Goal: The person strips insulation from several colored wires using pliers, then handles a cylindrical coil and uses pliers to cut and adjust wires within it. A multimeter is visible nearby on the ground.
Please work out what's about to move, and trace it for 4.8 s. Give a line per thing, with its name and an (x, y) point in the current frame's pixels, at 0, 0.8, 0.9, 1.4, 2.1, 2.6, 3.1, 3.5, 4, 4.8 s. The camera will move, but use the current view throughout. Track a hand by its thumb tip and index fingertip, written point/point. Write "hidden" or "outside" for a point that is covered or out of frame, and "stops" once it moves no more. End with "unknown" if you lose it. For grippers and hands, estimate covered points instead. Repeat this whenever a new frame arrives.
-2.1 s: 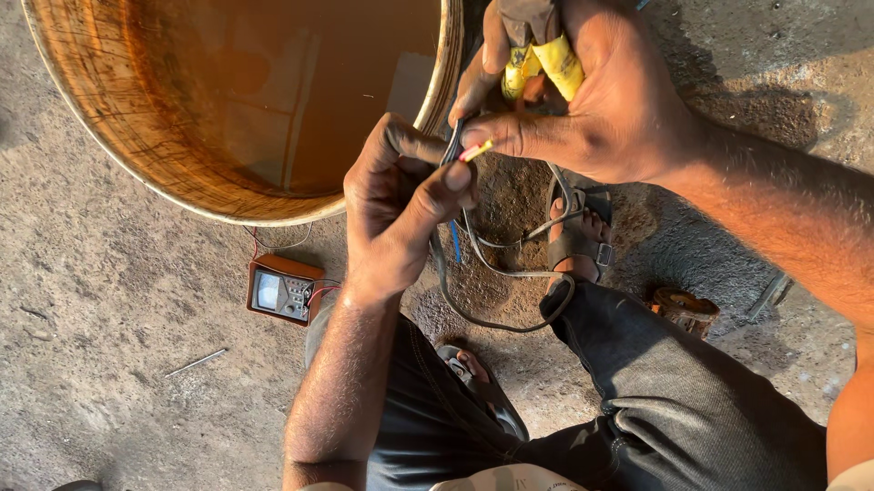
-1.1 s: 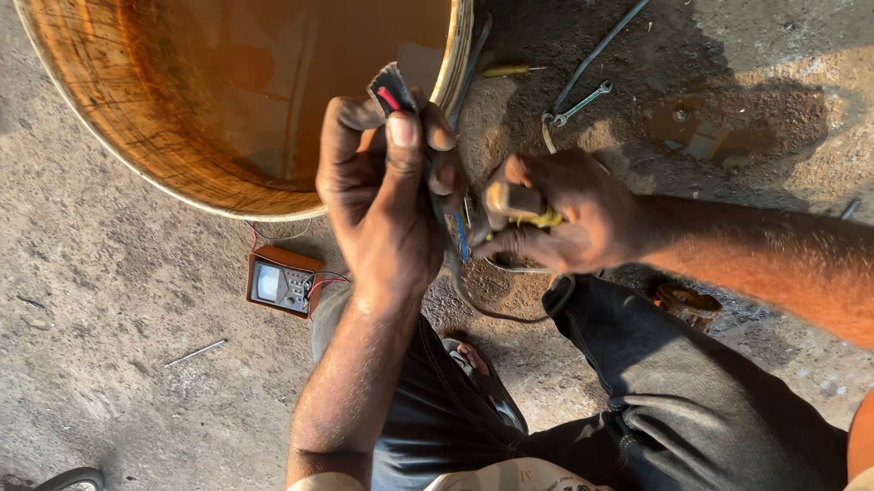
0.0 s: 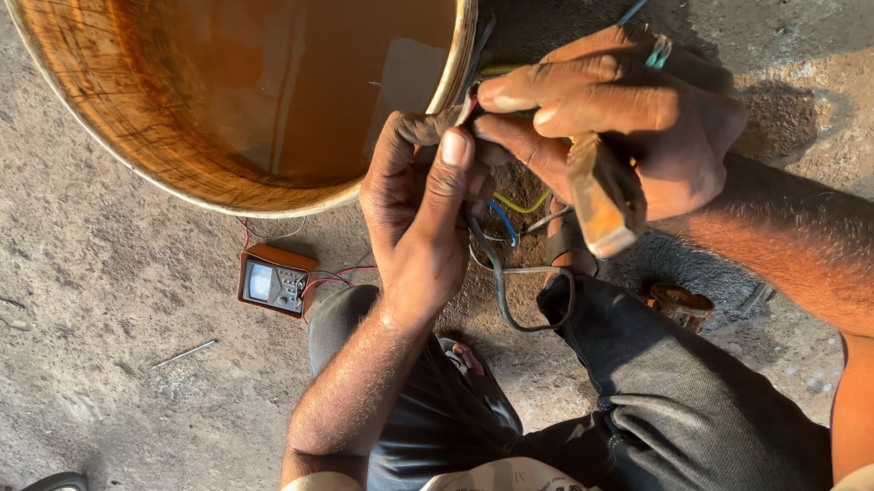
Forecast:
pliers with yellow and red handles: (601, 184) (552, 195) (579, 173) (636, 213) (650, 34) (596, 38) (547, 26) outside outside (552, 73)
grey cable with colored wires: (478, 235) (467, 227) (465, 229) (530, 317) (493, 228) (461, 203) (346, 14) outside (381, 48) (459, 136)
left hand: (454, 149)/(462, 159) (412, 160)/(427, 159) (383, 174)/(401, 171) (540, 244)/(529, 244) (490, 195)/(514, 189) (484, 152)/(470, 136) outside outside outside (478, 94)/(473, 36)
right hand: (488, 155)/(536, 117) (515, 194)/(547, 154) (525, 180)/(546, 154) (569, 272)/(601, 210) (565, 68)/(574, 59) (544, 70)/(547, 49) (518, 39)/(544, 34) (473, 1)/outside (484, 34)/outside (533, 100)/(552, 62)

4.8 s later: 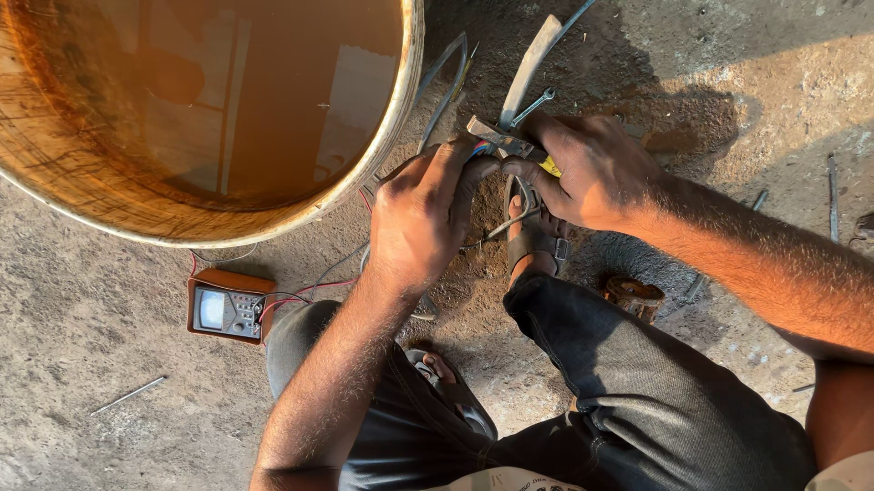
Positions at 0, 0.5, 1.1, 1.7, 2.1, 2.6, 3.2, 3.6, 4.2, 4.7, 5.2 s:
pliers with yellow and red handles: (527, 153) (533, 174) (531, 174) (546, 168) (534, 160) (507, 149) (514, 149) (511, 156) (525, 162) (543, 208) (551, 238)
grey cable with colored wires: (464, 211) (481, 227) (469, 221) (462, 238) (467, 232) (465, 199) (462, 211) (476, 219) (476, 224) (470, 259) (499, 279)
left hand: (476, 179)/(472, 141) (465, 203)/(483, 158) (469, 187)/(476, 164) (493, 200)/(496, 167) (478, 173)/(472, 139) (445, 172)/(444, 109) (459, 145)/(457, 138) (459, 152)/(460, 126) (472, 159)/(470, 152) (479, 214)/(483, 217) (509, 244)/(505, 242)
right hand: (514, 174)/(526, 143) (511, 199)/(522, 184) (492, 207)/(523, 191) (513, 190)/(542, 183) (519, 186)/(511, 162) (503, 193)/(500, 140) (504, 185)/(498, 159) (499, 201)/(496, 151) (506, 191)/(521, 180) (530, 226)/(532, 202) (546, 262)/(546, 245)

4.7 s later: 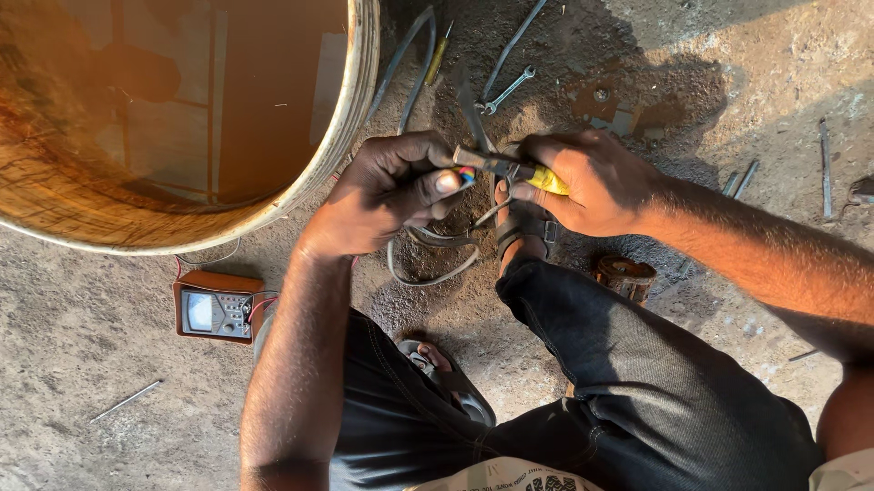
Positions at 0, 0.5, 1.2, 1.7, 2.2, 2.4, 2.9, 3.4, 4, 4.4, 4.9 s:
pliers with yellow and red handles: (527, 173) (539, 210) (559, 245) (629, 197) (593, 230) (577, 240) (563, 238) (563, 240) (580, 230) (572, 225) (573, 234)
grey cable with colored wires: (444, 235) (482, 257) (513, 279) (520, 281) (521, 278) (534, 280) (535, 278) (546, 280) (536, 266) (544, 254) (540, 255)
left hand: (451, 182)/(456, 185) (491, 217)/(487, 215) (524, 246)/(519, 245) (522, 247)/(525, 238) (532, 250)/(543, 235) (539, 257)/(545, 246) (536, 250)/(531, 246) (541, 277)/(554, 273) (541, 253)/(550, 233) (543, 253)/(549, 235) (542, 256)/(545, 244)
right hand: (513, 195)/(514, 168) (534, 237)/(535, 217) (541, 255)/(548, 247) (601, 192)/(606, 191) (567, 255)/(566, 245) (555, 271)/(551, 248) (538, 268)/(546, 243) (531, 266)/(519, 261) (587, 204)/(583, 198) (583, 200)/(574, 189) (574, 207)/(571, 202)

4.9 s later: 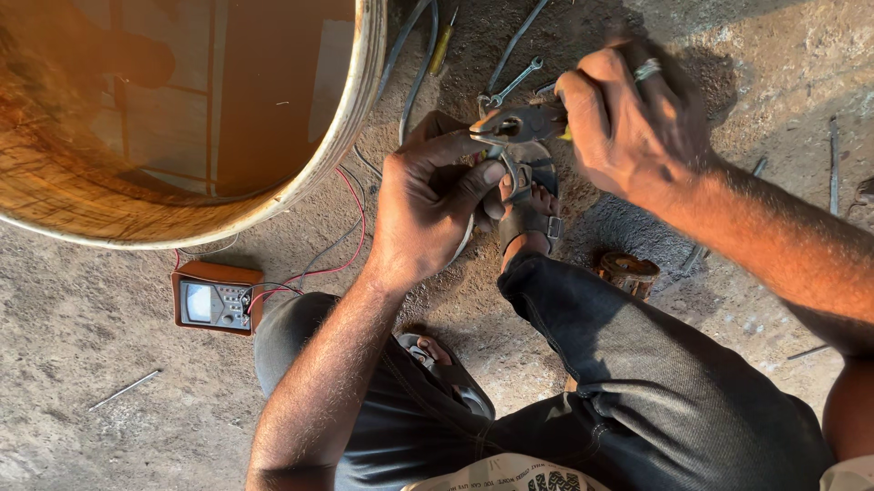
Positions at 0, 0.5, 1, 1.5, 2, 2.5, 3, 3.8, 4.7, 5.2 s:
pliers with yellow and red handles: (549, 123) (558, 145) (563, 167) (560, 107) (547, 133) (597, 104) (514, 158) (519, 161) (514, 155) (531, 139)
grey cable with colored wires: (494, 170) (491, 192) (464, 198) (464, 193) (476, 202) (471, 212) (473, 212) (469, 226) stops
left hand: (496, 171)/(503, 150) (494, 161)/(501, 139) (470, 161)/(479, 139) (450, 166)/(481, 138) (473, 152)/(488, 132) (459, 159)/(458, 148) (459, 154)/(457, 132) (471, 153)/(484, 174) (481, 183)/(463, 119) (463, 161)/(444, 163)
right hand: (551, 69)/(543, 51) (497, 188)/(509, 176) (525, 190)/(523, 172) (507, 95)/(498, 118) (491, 170)/(484, 141) (533, 123)/(533, 119) (464, 174)/(453, 145) (443, 167)/(442, 90) (458, 189)/(480, 166) (481, 151)/(480, 167)

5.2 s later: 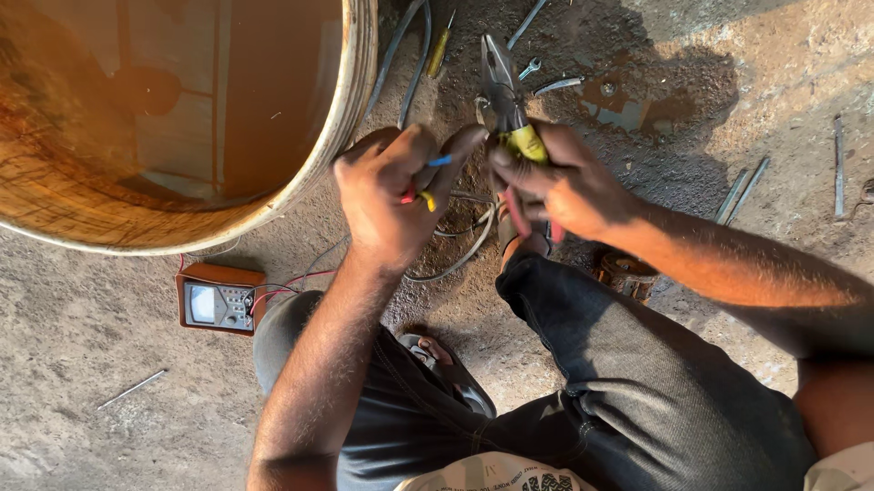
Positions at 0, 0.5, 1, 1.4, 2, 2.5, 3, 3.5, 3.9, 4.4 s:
pliers with yellow and red handles: (518, 128) (527, 156) (535, 154) (529, 150) (513, 154) (518, 146) (519, 156) (516, 156) (510, 158) (532, 132)
grey cable with colored wires: (457, 218) (468, 211) (470, 213) (472, 204) (473, 204) (479, 209) (482, 217) (476, 214) (469, 214) (474, 205)
left hand: (452, 154)/(431, 157) (463, 158)/(435, 100) (463, 153)/(452, 128) (459, 138)/(446, 123) (465, 133)/(447, 118) (453, 148)/(452, 105) (483, 164)/(488, 149) (482, 160)/(463, 153) (474, 167)/(443, 180) (482, 125)/(457, 150)
right hand: (464, 142)/(465, 160) (486, 170)/(487, 120) (491, 166)/(492, 113) (479, 153)/(491, 70) (464, 149)/(469, 72) (479, 150)/(501, 146) (463, 175)/(458, 114) (467, 171)/(491, 143) (464, 179)/(484, 160) (492, 144)/(494, 144)

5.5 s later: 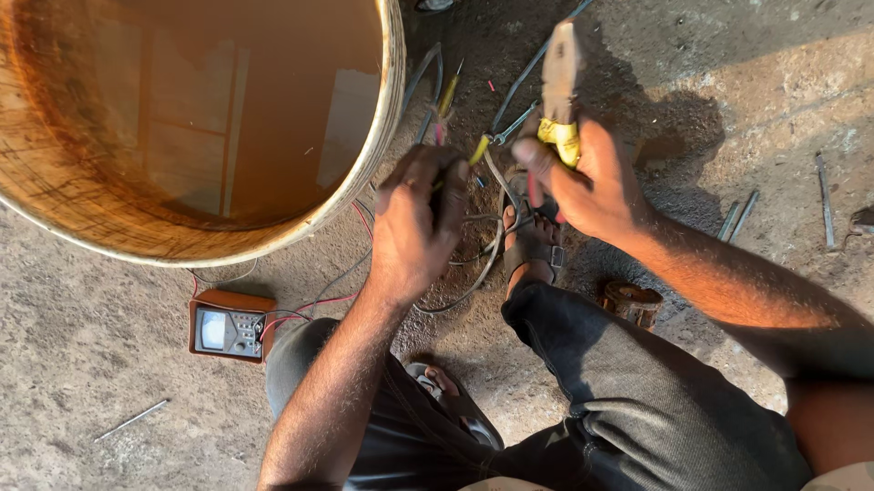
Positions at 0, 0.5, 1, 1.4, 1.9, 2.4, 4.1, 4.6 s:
pliers with yellow and red handles: (559, 125) (507, 172) (514, 178) (509, 177) (505, 168) (493, 174) (569, 146) (569, 146)
grey cable with colored wires: (471, 229) (474, 235) (470, 236) (467, 249) (473, 237) (459, 242) (407, 216) (407, 216)
left hand: (459, 168)/(458, 166) (463, 167)/(466, 158) (472, 175)/(476, 186) (464, 176)/(476, 202) (471, 168)/(467, 158) (457, 176)/(438, 171) (297, 157)/(271, 154) (289, 168)/(258, 165)
right hand: (509, 139)/(516, 136) (471, 187)/(468, 131) (464, 183)/(474, 164) (442, 184)/(448, 128) (462, 186)/(469, 137) (455, 189)/(464, 175) unknown

